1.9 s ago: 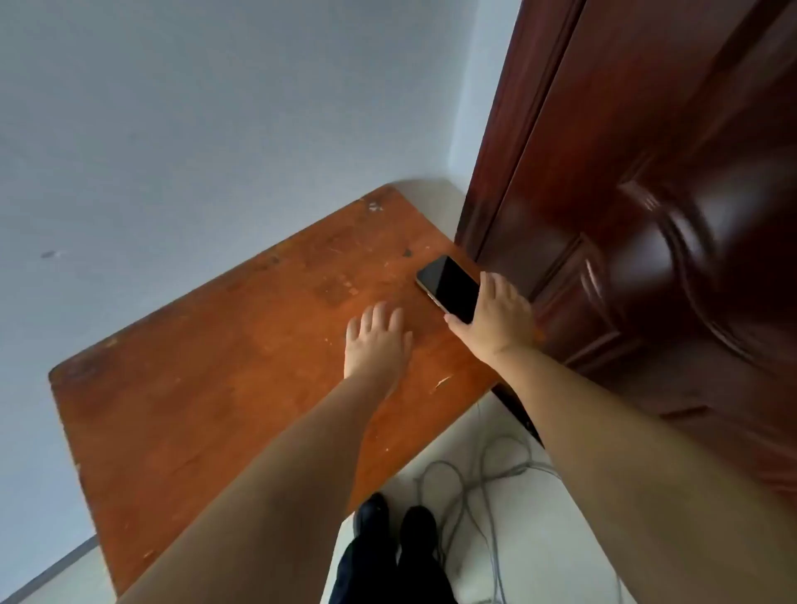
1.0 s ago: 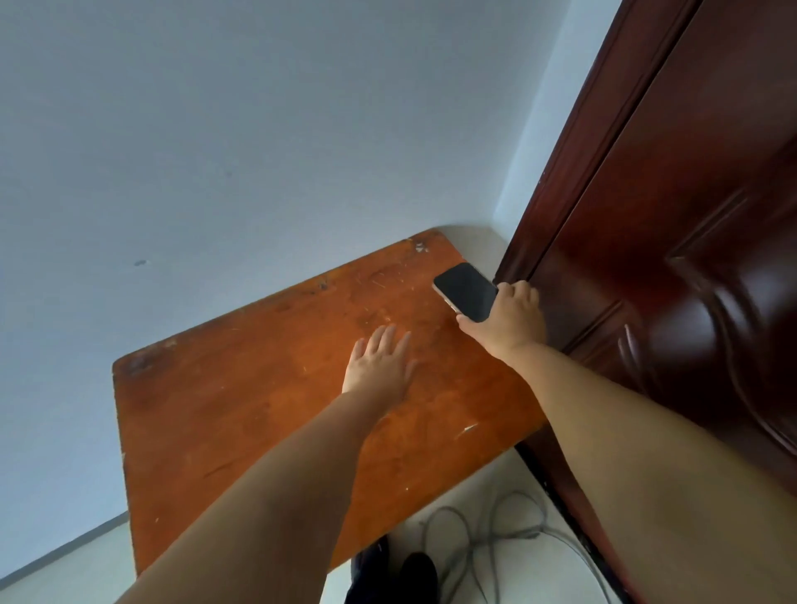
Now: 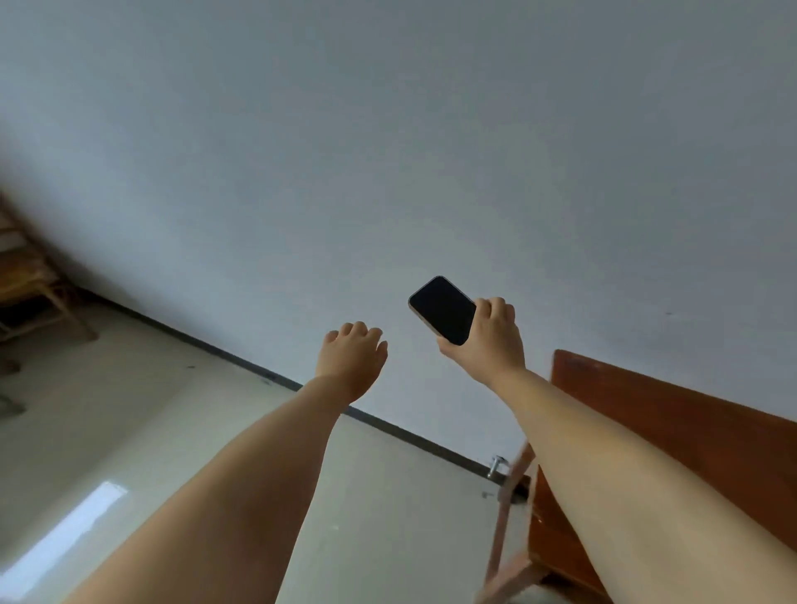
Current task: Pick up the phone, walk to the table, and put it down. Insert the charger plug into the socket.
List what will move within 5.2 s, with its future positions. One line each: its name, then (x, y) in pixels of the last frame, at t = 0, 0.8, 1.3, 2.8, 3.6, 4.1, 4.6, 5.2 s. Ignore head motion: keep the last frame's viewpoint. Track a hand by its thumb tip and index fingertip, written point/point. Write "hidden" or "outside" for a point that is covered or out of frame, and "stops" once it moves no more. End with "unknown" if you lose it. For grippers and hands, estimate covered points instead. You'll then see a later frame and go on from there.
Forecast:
black smartphone: (445, 310) (37, 279) outside outside outside outside stops
left hand: (380, 341)/(375, 334) outside outside outside outside outside outside outside
right hand: (440, 338)/(476, 314) (50, 302)/(78, 270) outside outside outside outside outside outside

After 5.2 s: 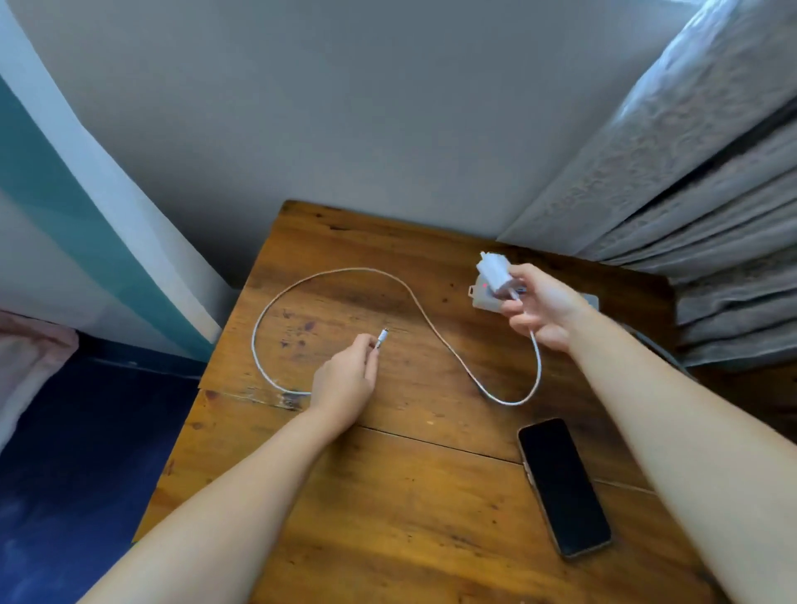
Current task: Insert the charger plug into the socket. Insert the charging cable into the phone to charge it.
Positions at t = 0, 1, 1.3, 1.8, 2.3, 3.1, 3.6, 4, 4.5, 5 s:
black smartphone: (564, 487) (564, 487) (564, 487) (564, 487) (564, 487) (564, 487) (564, 487) (564, 487) (553, 455) (526, 400)
white charger plug: (496, 273) (540, 284) (541, 284) (536, 276) (523, 280) stops
white charging cable: (396, 278) (413, 307) (415, 306) (416, 303) (409, 299) (420, 300) (446, 359) (443, 356) (446, 365) (508, 596)
left hand: (375, 348)/(375, 346) (467, 368)/(481, 372) (471, 370)/(485, 373) (471, 369)/(485, 372) (470, 367)/(484, 368) (492, 361)/(511, 373) (525, 501)/(548, 521) (524, 497)/(518, 476) (535, 436)/(559, 459) (502, 385)/(552, 396)
right hand: (503, 272)/(495, 285) (537, 299)/(548, 277) (540, 298)/(547, 273) (528, 291)/(536, 264) (519, 293)/(533, 275) (514, 305)/(503, 310) (627, 498)/(600, 517) (632, 498)/(599, 485) (616, 493)/(581, 481) (600, 490)/(576, 505)

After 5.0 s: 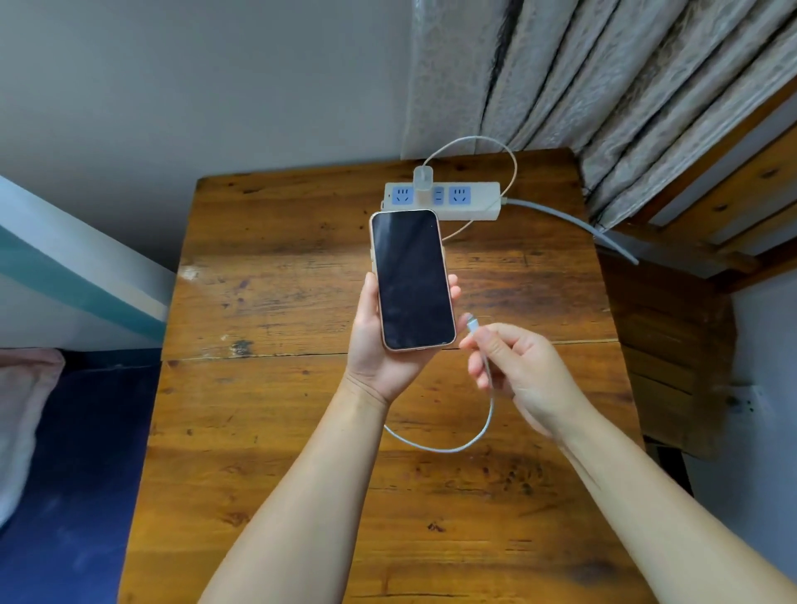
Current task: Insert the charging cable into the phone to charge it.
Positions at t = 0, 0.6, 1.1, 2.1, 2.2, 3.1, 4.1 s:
black smartphone: (412, 280) (384, 288) (386, 289) (402, 299) (406, 305) (445, 324) (459, 325)
white charging cable: (446, 450) (427, 254) (427, 254) (433, 249) (433, 250) (400, 265) (400, 265)
left hand: (381, 271)/(438, 272) (360, 282)/(412, 274) (360, 282)/(411, 280) (371, 306)/(398, 288) (354, 299)/(391, 282) (373, 280)/(409, 288) (405, 276)/(421, 300)
right hand: (473, 331)/(456, 349) (410, 368)/(397, 384) (409, 367)/(397, 383) (459, 342)/(439, 321) (462, 347)/(442, 326) (496, 350)/(482, 334) (511, 329)/(498, 324)

